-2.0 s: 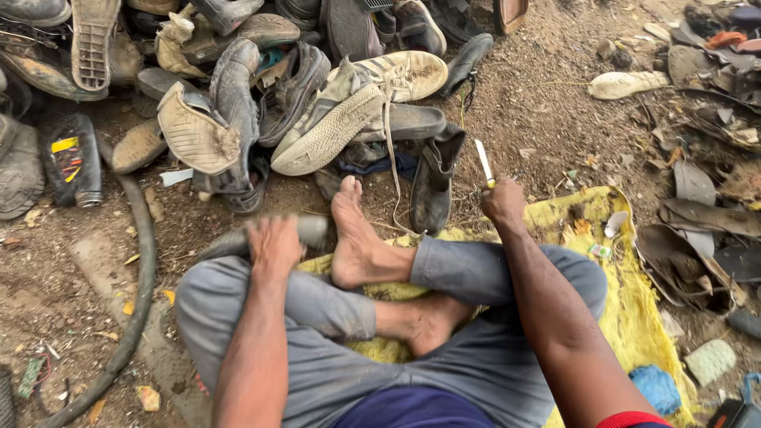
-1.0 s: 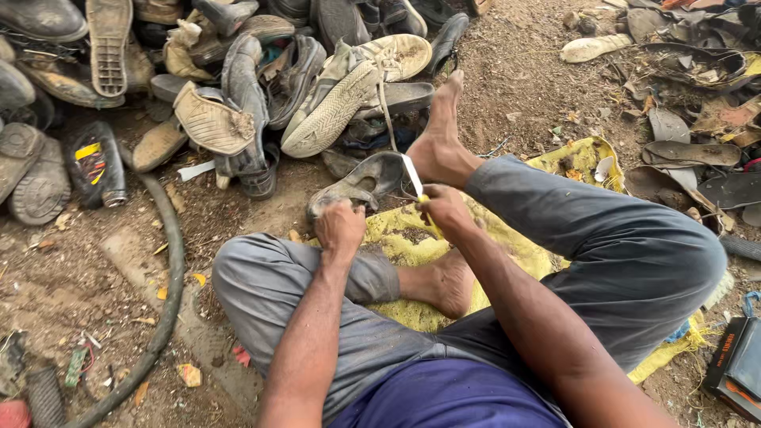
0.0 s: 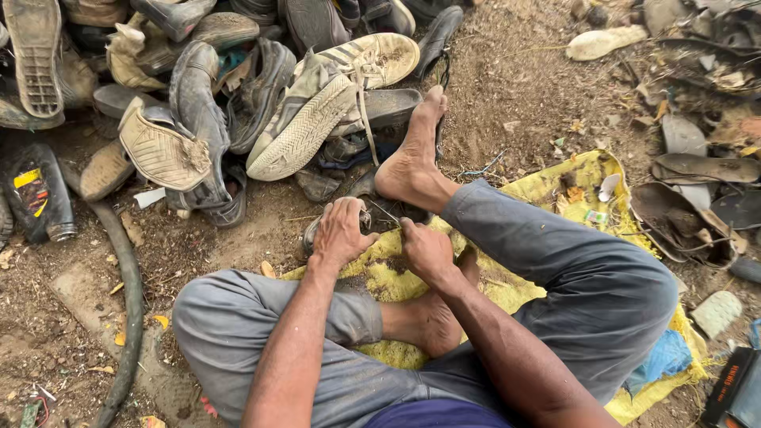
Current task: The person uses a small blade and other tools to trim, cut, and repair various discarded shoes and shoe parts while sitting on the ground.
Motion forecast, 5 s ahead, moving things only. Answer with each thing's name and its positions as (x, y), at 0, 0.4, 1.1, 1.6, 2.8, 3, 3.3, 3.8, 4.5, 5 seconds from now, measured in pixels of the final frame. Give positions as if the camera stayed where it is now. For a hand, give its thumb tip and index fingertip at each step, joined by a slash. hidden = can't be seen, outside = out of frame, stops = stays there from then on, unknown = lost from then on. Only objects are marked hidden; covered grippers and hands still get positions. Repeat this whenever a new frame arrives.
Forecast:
yellow-handled knife: (392, 219) (380, 208) (384, 208) (394, 219) (394, 229) (403, 224) (408, 219) (401, 226) (384, 224) (374, 234)
worn dark grey shoe: (351, 212) (348, 210) (343, 202) (348, 205) (363, 206) (370, 207) (364, 207) stops
left hand: (371, 236)/(359, 209) (353, 216)/(354, 205) (354, 212)/(352, 196) (355, 212)/(351, 192) (361, 222)/(365, 204) (371, 225)/(369, 205) (384, 215)/(373, 210) (378, 218)/(374, 212) (369, 212)/(361, 212) (369, 213)/(361, 214)
right hand: (407, 233)/(404, 224) (398, 223)/(394, 214) (400, 227)/(397, 219) (408, 240)/(409, 230) (409, 246)/(404, 235) (411, 238)/(408, 228) (418, 244)/(417, 235) (411, 238)/(409, 238) (387, 233)/(393, 246) (379, 241)/(386, 262)

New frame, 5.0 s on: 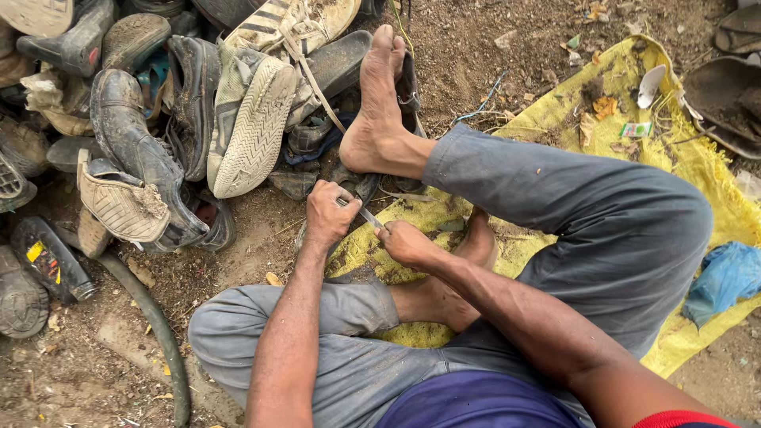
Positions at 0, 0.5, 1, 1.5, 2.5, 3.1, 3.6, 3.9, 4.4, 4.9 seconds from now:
yellow-handled knife: (371, 220) (367, 228) (366, 233) (360, 243) (372, 266) (383, 251) (398, 241) (403, 245) (399, 248) (404, 260)
worn dark grey shoe: (348, 201) (350, 201) (351, 202) (354, 215) (350, 225) (362, 215) (377, 213) stops
left hand: (358, 202)/(349, 205) (360, 201)/(352, 205) (362, 201)/(356, 204) (368, 201)/(361, 203) (360, 271)/(345, 256) (369, 222)/(356, 213) (390, 203)/(366, 183) (373, 184)/(364, 176) (352, 190)/(354, 179) (343, 180)/(358, 179)
right hand: (377, 227)/(391, 245) (366, 234)/(375, 247) (369, 240)/(374, 257) (362, 254)/(372, 268) (373, 273)/(378, 293) (384, 258)/(388, 275) (396, 246)/(411, 264) (398, 248)/(411, 263) (399, 255)/(412, 272) (400, 266)/(409, 282)

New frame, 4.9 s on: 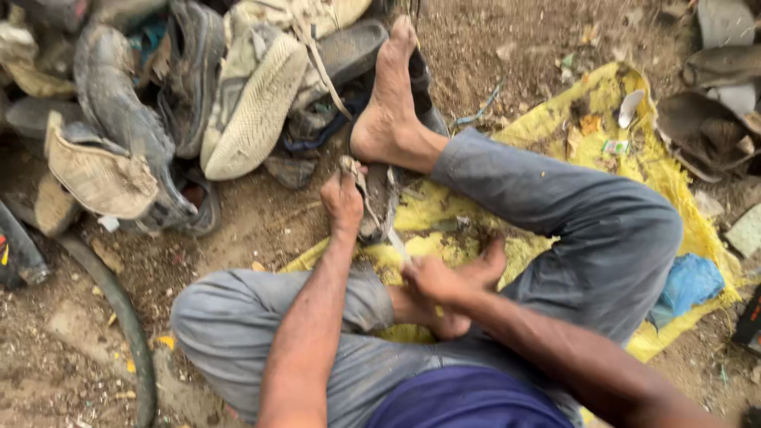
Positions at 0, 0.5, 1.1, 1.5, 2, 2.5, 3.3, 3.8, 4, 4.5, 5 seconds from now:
yellow-handled knife: (401, 250) (397, 255) (398, 255) (391, 255) (385, 247) (391, 257) (441, 242) (452, 234) (456, 230) (479, 225) (476, 227)
worn dark grey shoe: (376, 202) (379, 203) (386, 205) (382, 205) (384, 203) (389, 204) (400, 204) (375, 196) (368, 190) (366, 187) (356, 165)
left hand: (347, 166)/(360, 167) (353, 163)/(358, 173) (355, 173)/(366, 171) (350, 174)/(360, 172) (354, 178)/(365, 171) (367, 173)/(371, 172) (405, 253)/(398, 235) (420, 247)/(398, 250) (431, 226)/(413, 231) (430, 225)/(410, 224) (411, 186)/(406, 193)
right hand: (397, 255)/(405, 271) (389, 262)/(398, 284) (390, 262)/(392, 276) (388, 254)/(387, 268) (381, 246)/(381, 262) (383, 255)/(382, 272) (437, 257)/(432, 267) (444, 253)/(436, 264) (446, 252)/(440, 261) (466, 249)/(459, 256) (464, 248)/(455, 254)

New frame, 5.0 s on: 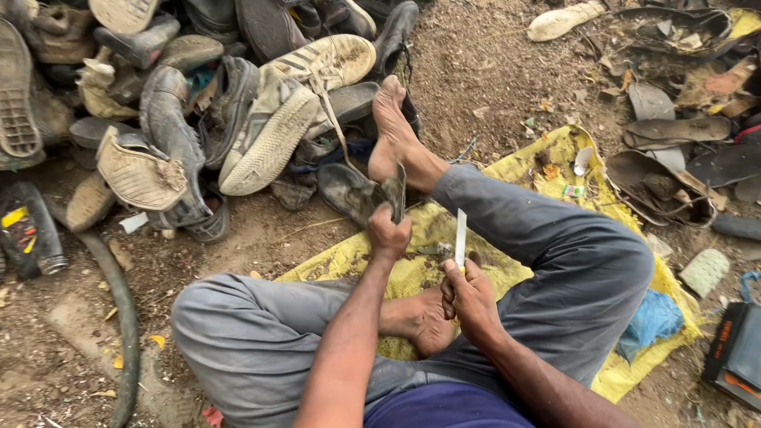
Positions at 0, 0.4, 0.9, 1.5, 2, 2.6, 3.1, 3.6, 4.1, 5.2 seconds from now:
yellow-handled knife: (460, 245) (435, 260) (423, 258) (404, 256) (392, 262) (388, 260) (407, 251) (360, 225) (360, 219) (341, 240)
worn dark grey shoe: (360, 195) (382, 198) (382, 197) (380, 196) (376, 197) (366, 195) (344, 221) (314, 217) (319, 227) (314, 226)
left hand: (407, 216)/(402, 222) (429, 245)/(415, 226) (425, 237)/(417, 224) (416, 230)/(412, 225) (405, 220)/(402, 217) (382, 238)/(383, 226) (377, 238)/(376, 239) (336, 207)/(323, 214) (348, 210)/(335, 217) (333, 210)/(327, 209)
right hand: (450, 262)/(442, 269) (437, 271)/(432, 275) (418, 262)/(421, 274) (395, 265)/(395, 276) (384, 268)/(383, 274) (380, 263)/(378, 273) (402, 259)/(402, 260) (365, 246)/(374, 257) (360, 222)/(370, 240) (341, 242)/(350, 260)

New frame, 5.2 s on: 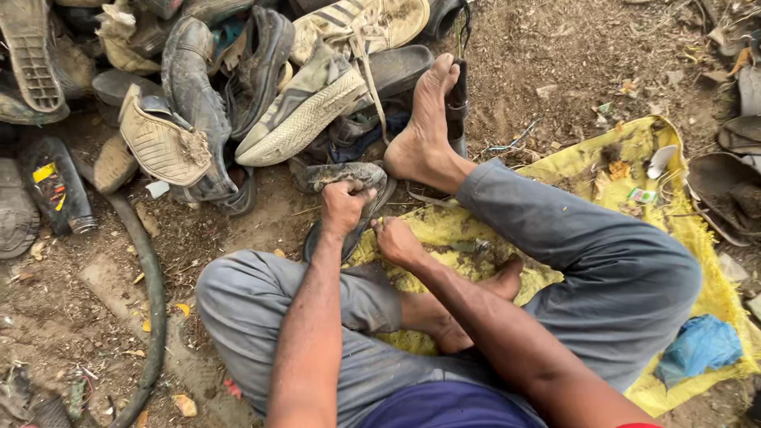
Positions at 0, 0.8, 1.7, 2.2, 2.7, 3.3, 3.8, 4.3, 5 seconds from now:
yellow-handled knife: (375, 222) (374, 233) (393, 190) (381, 199) (390, 208) (383, 224) (386, 203) (360, 230) (362, 253)
worn dark grey shoe: (350, 207) (345, 205) (346, 203) (329, 220) (339, 206) (336, 209) (348, 200) (348, 207) (350, 214)
left hand: (371, 192)/(366, 191) (354, 239)/(332, 231) (359, 210)/(326, 172) (354, 202)/(345, 168) (350, 199)/(347, 179) (388, 194)/(364, 176) (348, 186)/(342, 164) (343, 189)/(336, 190) (327, 178)/(325, 188)
right hand: (375, 225)/(381, 244) (377, 241)/(385, 255) (413, 209)/(404, 188) (393, 213)/(383, 200) (401, 218)/(394, 207) (387, 239)/(378, 219) (400, 225)/(398, 208) (360, 235)/(364, 243) (366, 260)/(371, 264)

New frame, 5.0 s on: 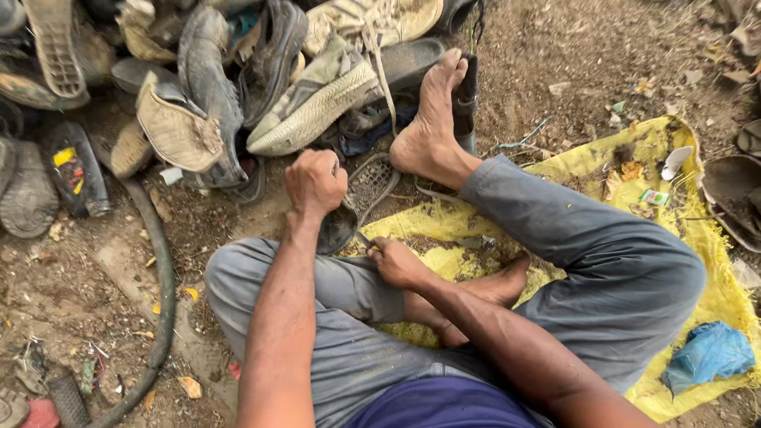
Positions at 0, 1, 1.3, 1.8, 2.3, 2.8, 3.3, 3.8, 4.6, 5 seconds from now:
yellow-handled knife: (365, 240) (370, 241) (387, 247) (394, 246) (402, 263) (425, 296) (440, 292) (443, 297) (388, 241) (486, 154)
worn dark grey shoe: (354, 200) (350, 198) (362, 208) (376, 208) (384, 202) (404, 210) (421, 223) (405, 225) (364, 221) (362, 222)
left hand: (333, 164)/(331, 174) (362, 227)/(345, 224) (379, 232)/(360, 227) (389, 230)/(372, 232) (396, 218)/(383, 223) (414, 219)/(402, 227) (415, 220)/(420, 225) (402, 228)/(396, 231) (335, 232)/(341, 229) (349, 221)/(337, 241)
right hand: (370, 247)/(374, 252) (380, 248)/(380, 249) (395, 255)/(395, 257) (394, 253)/(403, 259) (398, 269)/(399, 277) (425, 310)/(423, 310) (429, 303)/(434, 307) (445, 313)/(440, 310) (394, 256)/(394, 236) (472, 164)/(474, 152)

